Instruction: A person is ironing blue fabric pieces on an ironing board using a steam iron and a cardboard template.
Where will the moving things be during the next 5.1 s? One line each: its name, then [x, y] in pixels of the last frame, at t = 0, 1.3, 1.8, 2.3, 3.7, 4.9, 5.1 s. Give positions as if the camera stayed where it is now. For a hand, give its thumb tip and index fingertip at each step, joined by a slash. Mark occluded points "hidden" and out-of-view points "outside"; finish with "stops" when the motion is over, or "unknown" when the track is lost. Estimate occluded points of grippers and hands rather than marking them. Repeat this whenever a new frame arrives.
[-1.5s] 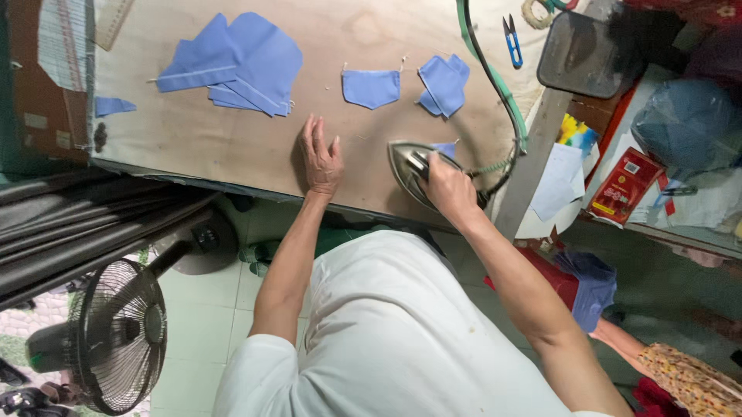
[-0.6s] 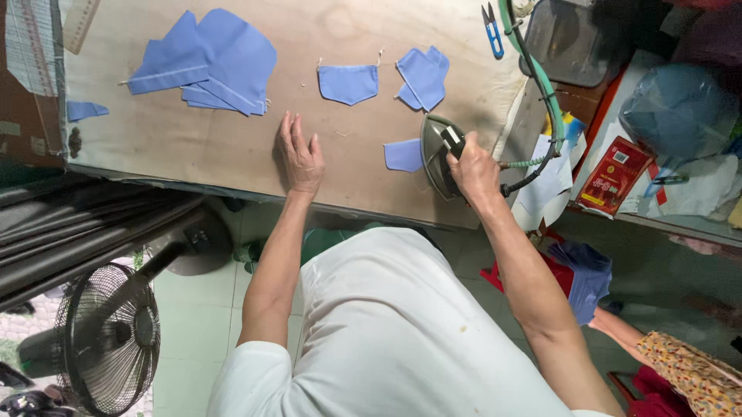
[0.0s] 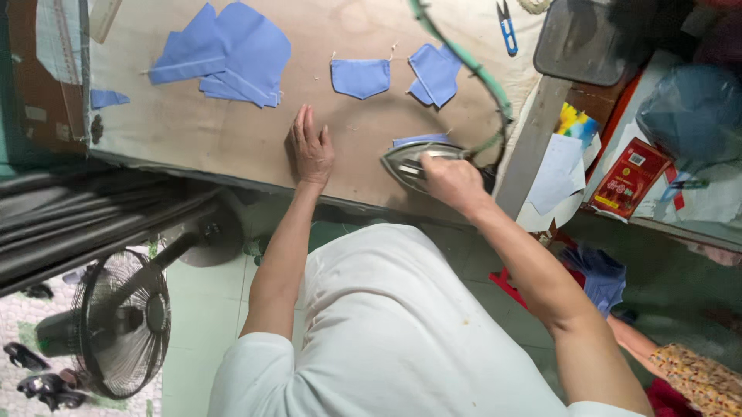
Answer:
steam iron with green hose: [420, 166] [480, 158] [477, 159] [434, 165] [461, 189] [379, 173] [378, 175]
small blue fabric pocket flap: [420, 140] [455, 137] [415, 163] [397, 158] [382, 141] [344, 126] [345, 127]
left hand: [326, 123]/[311, 99] [448, 138]/[446, 129] [401, 173]/[409, 166] [394, 141]/[387, 134] [383, 120]/[380, 118] [340, 102]/[329, 107] [342, 104]/[330, 105]
right hand: [423, 187]/[430, 173] [489, 160]/[502, 156] [480, 159]/[496, 154] [427, 179]/[445, 165] [462, 204]/[478, 188] [379, 184]/[397, 177] [383, 191]/[396, 180]

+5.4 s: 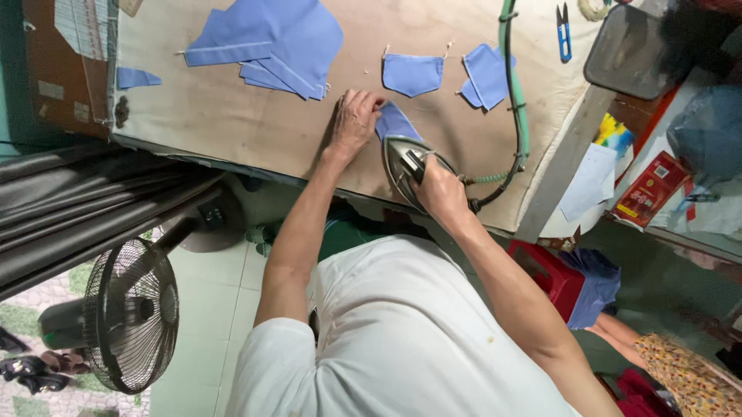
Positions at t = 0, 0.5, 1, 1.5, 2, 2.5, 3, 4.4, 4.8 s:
steam iron with green hose: [412, 169] [410, 176] [419, 163] [425, 178] [398, 168] [410, 172] [429, 158] [373, 159] [367, 143]
small blue fabric pocket flap: [395, 124] [394, 127] [388, 125] [394, 128] [394, 123] [393, 123] [393, 129] [378, 126] [388, 123]
left hand: [388, 114]/[388, 103] [383, 113]/[383, 94] [381, 112]/[383, 94] [379, 111]/[382, 91] [381, 107]/[382, 92] [383, 111]/[384, 93] [386, 113]/[386, 93] [356, 107]/[355, 89] [323, 109]/[318, 95]
right hand: [414, 186]/[428, 175] [415, 196]/[428, 188] [427, 174]/[442, 167] [433, 191]/[445, 185] [399, 185]/[414, 177] [418, 189]/[431, 181] [433, 172]/[449, 162] [373, 170]/[389, 166] [364, 147]/[383, 142]

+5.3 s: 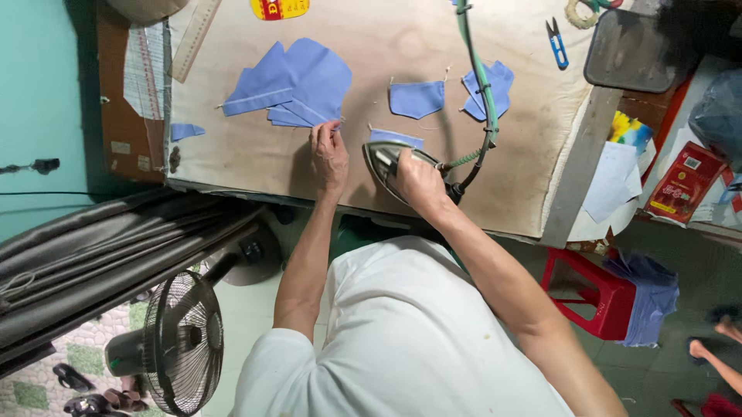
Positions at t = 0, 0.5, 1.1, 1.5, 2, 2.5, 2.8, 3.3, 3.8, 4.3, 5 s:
steam iron with green hose: [397, 169] [459, 172] [481, 172] [486, 171] [507, 181] [478, 183] [484, 175] [477, 161] [490, 179] [477, 181] [521, 175]
small blue fabric pocket flap: [397, 139] [401, 149] [316, 128] stops
small blue fabric pocket flap: [416, 98] [416, 98] [419, 100] [405, 117] [453, 153] [453, 153] [453, 153] [453, 153] [453, 153] [453, 153] [425, 140]
left hand: [337, 136]/[340, 125] [379, 132]/[378, 132] [414, 91]/[395, 86] [395, 116]/[389, 114] [422, 133]/[416, 117] [439, 150]/[431, 146] [440, 146]/[428, 148] [431, 147]/[427, 151] [435, 147]/[428, 150] [436, 145]/[427, 148] [412, 156]/[413, 162]
right hand: [392, 181]/[407, 171] [461, 182]/[479, 176] [483, 177]/[495, 177] [484, 175]/[497, 174] [512, 177]/[527, 176] [475, 183]/[494, 182] [479, 178]/[502, 176] [479, 178]/[492, 160] [494, 196]/[505, 181] [481, 201]/[488, 186] [528, 178]/[542, 168]

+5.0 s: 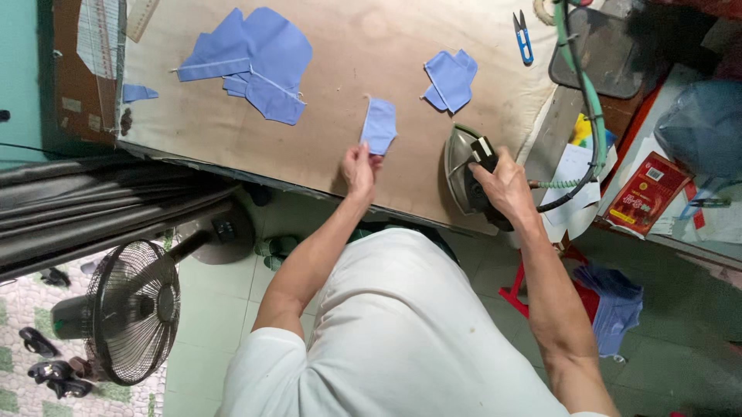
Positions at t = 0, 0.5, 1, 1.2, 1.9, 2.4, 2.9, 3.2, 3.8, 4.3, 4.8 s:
steam iron with green hose: [470, 168] [424, 176] [425, 170] [420, 168] [415, 188] [431, 178] [421, 187] [454, 187] [438, 153] [409, 173] [390, 167]
small blue fabric pocket flap: [378, 126] [388, 144] [388, 144] [388, 144] [389, 143] [386, 145] [384, 142] [384, 142] [390, 151] [364, 172] [355, 178]
left hand: [366, 142]/[368, 148] [404, 125]/[385, 115] [391, 121]/[376, 119] [393, 120]/[374, 118] [387, 125]/[379, 117] [377, 140]/[367, 133] [378, 137]/[368, 132] [421, 173]/[427, 152] [421, 211]/[419, 188] [350, 179]/[341, 176] [345, 184]/[337, 187]
right hand: [475, 171]/[492, 162] [414, 181]/[435, 177] [426, 180]/[445, 170] [420, 180]/[435, 169] [414, 205]/[429, 193] [431, 182]/[448, 179] [418, 201]/[437, 191] [458, 184]/[472, 184] [440, 154]/[462, 151] [413, 183]/[428, 171] [397, 187]/[404, 172]

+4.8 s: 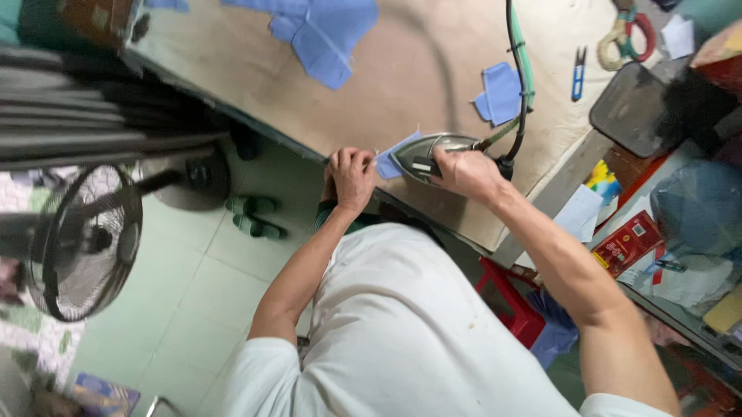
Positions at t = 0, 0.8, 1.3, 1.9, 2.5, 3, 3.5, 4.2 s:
steam iron with green hose: [431, 160] [493, 179] [491, 179] [427, 140] [418, 141] [416, 138] [415, 134] [418, 145]
small blue fabric pocket flap: [392, 160] [442, 133] [425, 135] [405, 122] stops
left hand: [379, 163]/[371, 163] [431, 146]/[433, 144] [405, 150]/[414, 143] [392, 117]/[392, 110] [352, 119]/[354, 108] [350, 119]/[354, 108] [349, 119]/[351, 108] [344, 104]/[349, 94]
right hand: [432, 181]/[444, 169] [499, 183]/[510, 189] [493, 183]/[506, 184] [423, 154]/[441, 142] [418, 160]/[434, 150] [414, 150]/[431, 143] [415, 146]/[434, 143] [410, 157]/[426, 150]

